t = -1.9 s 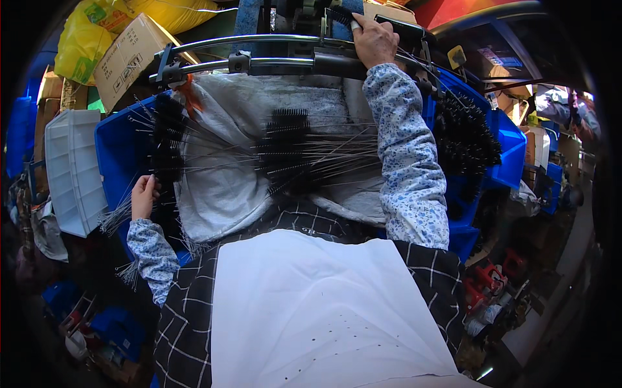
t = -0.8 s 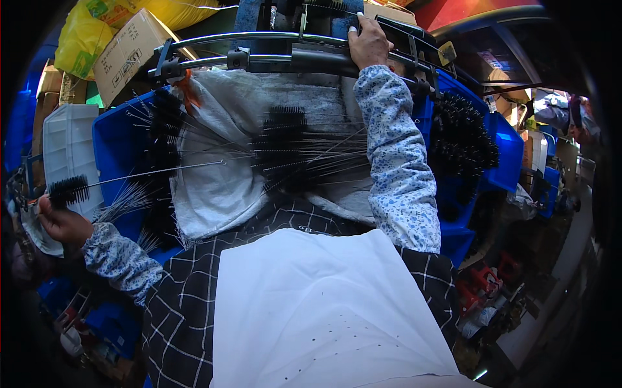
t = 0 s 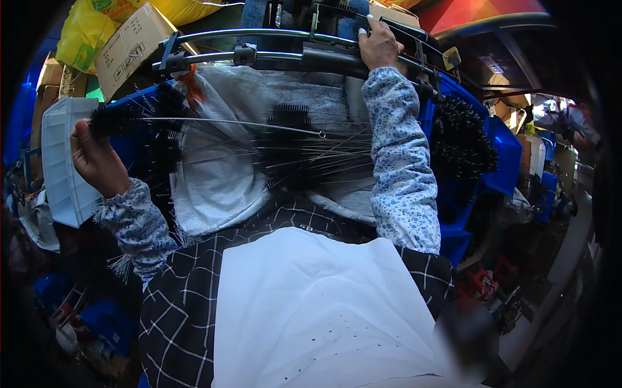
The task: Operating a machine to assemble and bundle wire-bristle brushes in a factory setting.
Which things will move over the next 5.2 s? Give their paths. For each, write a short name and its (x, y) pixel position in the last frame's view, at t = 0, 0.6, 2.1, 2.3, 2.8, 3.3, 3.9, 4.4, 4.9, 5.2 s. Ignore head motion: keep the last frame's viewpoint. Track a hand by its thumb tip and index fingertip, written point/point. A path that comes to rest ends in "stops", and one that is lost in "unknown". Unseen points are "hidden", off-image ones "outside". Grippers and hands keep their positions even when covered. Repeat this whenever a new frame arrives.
black sliding machine carriage with handle: (332, 60) (340, 61) (333, 60) (325, 57) (288, 58) (360, 66) (355, 65) (355, 65) (350, 63) (339, 61)
black bristle wire brush: (352, 12) (334, 81) hidden hidden hidden hidden hidden hidden hidden hidden
black bristle wire brush: (134, 119) (264, 76) (346, 12) (340, 10) (307, 5) (371, 17) hidden hidden hidden hidden
black bristle wire brush: hidden hidden (161, 115) (143, 119) (57, 144) (145, 77) (289, 55) (356, 20) (364, 16) (353, 11)
black bristle wire brush: hidden hidden hidden hidden (205, 94) (205, 94) (206, 92) (206, 91) (205, 97) (146, 100)
left hand: (78, 128)/(91, 121) (204, 60)/(217, 62) (119, 115)/(124, 117) (94, 124)/(99, 118) (25, 161)/(22, 161) (97, 80)/(96, 74) (225, 58)/(230, 58) (189, 74)/(182, 77) (182, 78)/(182, 78) (101, 94)/(105, 88)
right hand: (362, 31)/(371, 19) (364, 86)/(360, 69) (362, 30)/(371, 18) (355, 28)/(364, 15) (327, 21)/(337, 9) (393, 25)/(396, 23) (313, 57)/(311, 48) (360, 26)/(360, 18) (376, 30)/(381, 17) (367, 32)/(376, 20)

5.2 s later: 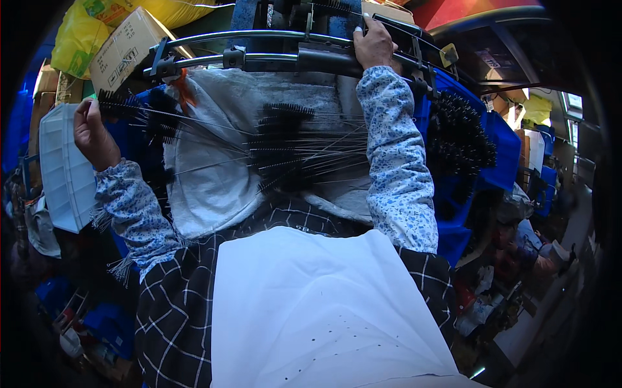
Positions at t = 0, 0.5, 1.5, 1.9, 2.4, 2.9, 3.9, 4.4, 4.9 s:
black sliding machine carriage with handle: (328, 60) (297, 56) (342, 64) (342, 64) (342, 64) (335, 60) (292, 59) (334, 59) (342, 62)
black bristle wire brush: (344, 9) (317, 2) (366, 34) hidden hidden hidden hidden hidden hidden
black bristle wire brush: (138, 107) (81, 155) (210, 66) (321, 33) (351, 21) (333, 4) (309, 2) (348, 10) (356, 46)
black bristle wire brush: (169, 176) (169, 176) hidden hidden (173, 172) (157, 159) (87, 172) (106, 140) (198, 80)
left hand: (94, 102)/(98, 95) (50, 164)/(45, 157) (157, 50)/(165, 39) (163, 113)/(167, 106) (144, 175)/(149, 175) (111, 164)/(116, 156) (62, 172)/(52, 165) (63, 151)/(64, 136) (139, 69)/(148, 59)
right hand: (359, 30)/(368, 17) (331, 20)/(339, 8) (402, 52)/(396, 46) (328, 45)/(326, 34) (353, 24)/(352, 13) (353, 17)/(342, 6) (324, 21)/(333, 7) (360, 27)/(366, 16) (387, 61)/(379, 53)

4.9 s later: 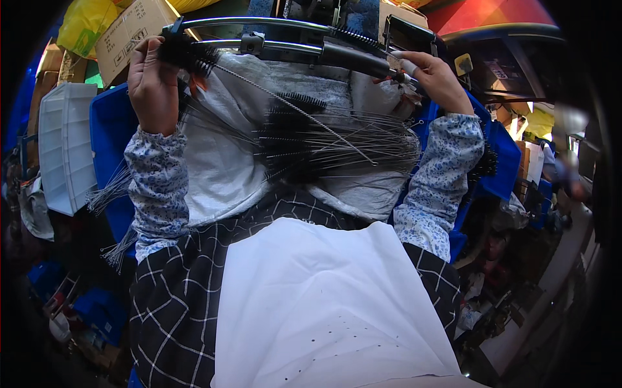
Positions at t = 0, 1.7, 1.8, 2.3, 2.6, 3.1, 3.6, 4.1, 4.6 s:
black sliding machine carriage with handle: (356, 58) hidden (319, 49) (329, 54) (353, 58) (362, 59) (362, 59) (351, 57) (344, 56)
black bristle wire brush: (212, 64) hidden outside (349, 4) (371, 11) hidden hidden hidden hidden
black bristle wire brush: hidden (71, 125) (70, 135) (94, 104) (117, 82) (295, 51) (362, 17) (353, 4) (361, 6)
black bristle wire brush: hidden hidden hidden hidden hidden hidden (180, 126) (182, 129) (117, 131)
left hand: (152, 48)/(162, 38) (40, 143)/(31, 141) (43, 149)/(32, 148) (58, 117)/(54, 112) (57, 96)/(64, 82) (244, 32)/(252, 29) (157, 111)/(159, 116) (150, 120)/(156, 128) (73, 138)/(79, 132)

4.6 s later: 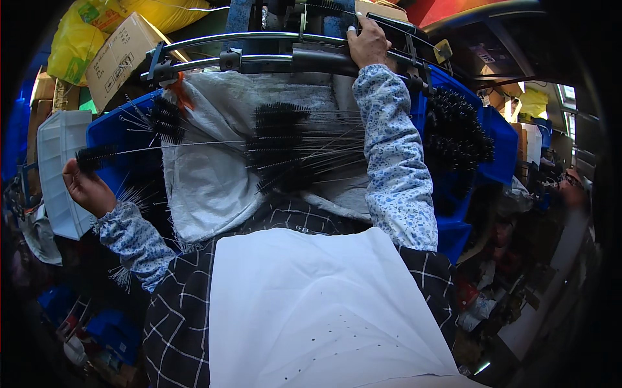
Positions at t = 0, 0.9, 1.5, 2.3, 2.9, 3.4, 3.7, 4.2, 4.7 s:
black sliding machine carriage with handle: (324, 61) (318, 61) (324, 61) (324, 61) (325, 61) (326, 61) (326, 61) (294, 58) (313, 61)
black bristle wire brush: (338, 9) (332, 8) (331, 52) hidden hidden hidden hidden hidden hidden
black bristle wire brush: (113, 154) (94, 140) (211, 76) (332, 14) (328, 6) (326, 4) (340, 11) (309, 5) (328, 9)
black bristle wire brush: (177, 137) (177, 137) (178, 138) (179, 138) (135, 132) (135, 129) (109, 139) (79, 157) (112, 121)
left hand: (72, 163)/(77, 158) (51, 160)/(59, 152) (153, 67)/(162, 67) (152, 127)/(156, 134) (87, 133)/(95, 126) (86, 131)/(93, 124) (64, 155)/(66, 144) (55, 169)/(48, 166) (77, 128)/(72, 119)
right hand: (349, 29)/(359, 16) (345, 28)/(354, 15) (372, 66)/(365, 55) (338, 19)/(336, 11) (343, 15)/(336, 5) (339, 13)/(330, 2) (354, 31)/(364, 18) (324, 23)/(333, 10) (343, 27)/(351, 14)

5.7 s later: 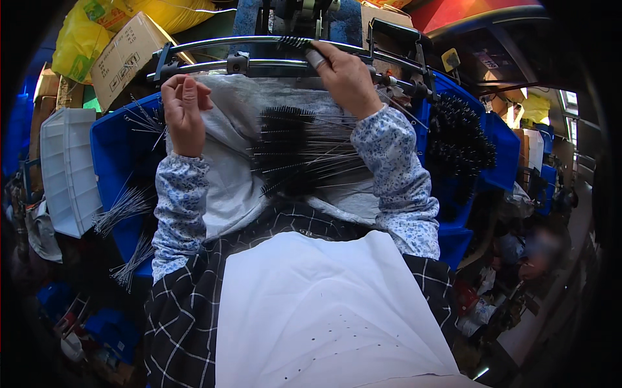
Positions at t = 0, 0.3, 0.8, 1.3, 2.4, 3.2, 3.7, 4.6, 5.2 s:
black sliding machine carriage with handle: (340, 70) (340, 70) (338, 67) (323, 64) (341, 67) (335, 66) (333, 66) (305, 61) (331, 63)
black bristle wire brush: (307, 46) (347, 23) (340, 12) (337, 14) (353, 16) hidden hidden hidden hidden
black bristle wire brush: hidden (179, 129) (148, 125) (91, 148) (131, 106) (345, 24) (335, 10) (323, 9) (346, 12)
black bristle wire brush: hidden hidden (184, 119) (184, 119) (184, 119) (184, 119) (185, 120) (88, 154) (111, 128)
left hand: (190, 82)/(192, 79) (157, 117)/(156, 121) (104, 123)/(109, 119) (61, 160)/(46, 157) (87, 109)/(87, 99) (152, 102)/(153, 101) (160, 104)/(162, 105) (62, 164)/(50, 157) (63, 143)/(65, 130)
right hand: (315, 55)/(312, 47) (353, 28)/(352, 19) (355, 24)/(347, 11) (351, 34)/(360, 20) (382, 26)/(387, 19) (352, 32)/(353, 22) (350, 25)/(343, 12) (336, 28)/(344, 16) (355, 31)/(363, 20)

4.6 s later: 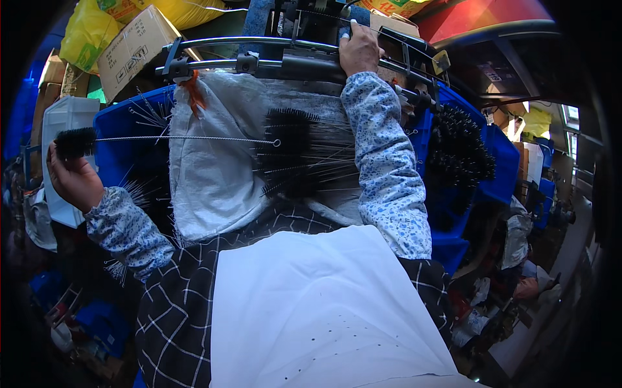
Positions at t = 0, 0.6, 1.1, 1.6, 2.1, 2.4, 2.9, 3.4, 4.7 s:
black sliding machine carriage with handle: (313, 66) (338, 70) (342, 71) (342, 71) (342, 71) (342, 71) (340, 71) (317, 67) (356, 80)
black bristle wire brush: (332, 16) (355, 20) (367, 54) hidden hidden hidden hidden hidden hidden
black bristle wire brush: (94, 141) (119, 116) (225, 85) (353, 36) (346, 24) (346, 24) (356, 25) (337, 20) (422, 121)
left hand: (67, 149)/(55, 141) (70, 128)/(73, 115) (165, 72)/(172, 64) (209, 105)/(209, 101) (208, 119)/(204, 117) stops
right hand: (345, 35)/(353, 24) (363, 40)/(371, 29) (400, 72)/(393, 65) (355, 42)/(356, 33) (352, 34)/(350, 23) (354, 35)/(348, 24) (367, 44)/(380, 30) (351, 37)/(360, 25) (440, 103)/(430, 97)

